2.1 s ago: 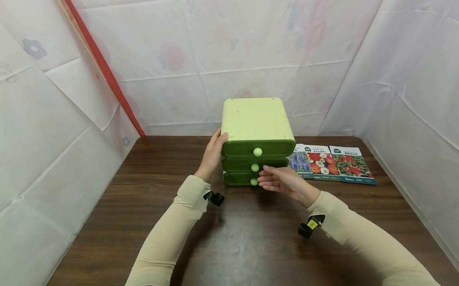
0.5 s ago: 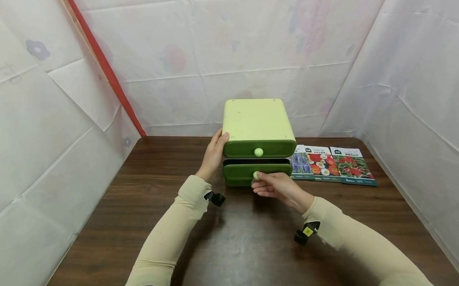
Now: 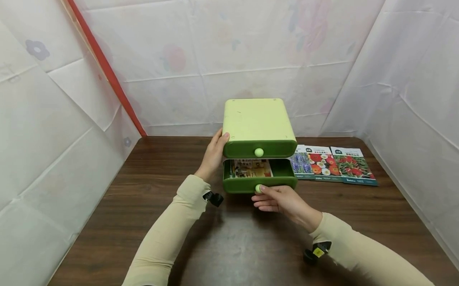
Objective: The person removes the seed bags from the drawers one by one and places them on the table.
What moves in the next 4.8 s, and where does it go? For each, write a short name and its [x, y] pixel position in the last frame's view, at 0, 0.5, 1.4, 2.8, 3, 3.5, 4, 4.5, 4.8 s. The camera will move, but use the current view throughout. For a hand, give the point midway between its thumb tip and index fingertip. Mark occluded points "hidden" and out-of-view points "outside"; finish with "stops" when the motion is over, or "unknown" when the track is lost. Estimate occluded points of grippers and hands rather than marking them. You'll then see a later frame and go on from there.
pink illustrated seed packet: [252, 168] [252, 168] [252, 168] [252, 168] [251, 179] [247, 179] stops
right hand: [252, 190] [254, 204] [253, 214] [250, 177] [250, 179] [248, 178] stops

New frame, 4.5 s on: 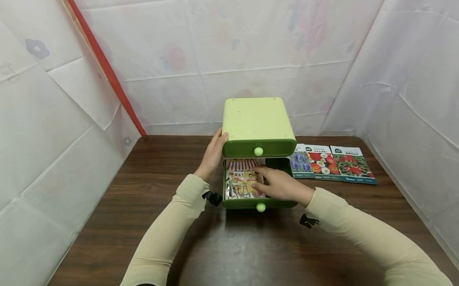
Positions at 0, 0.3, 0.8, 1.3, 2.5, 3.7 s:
pink illustrated seed packet: [245, 179] [245, 178] [245, 178] [246, 178] [246, 178] [268, 186]
right hand: [246, 177] [246, 174] [245, 175] [251, 168] [254, 169] [275, 177]

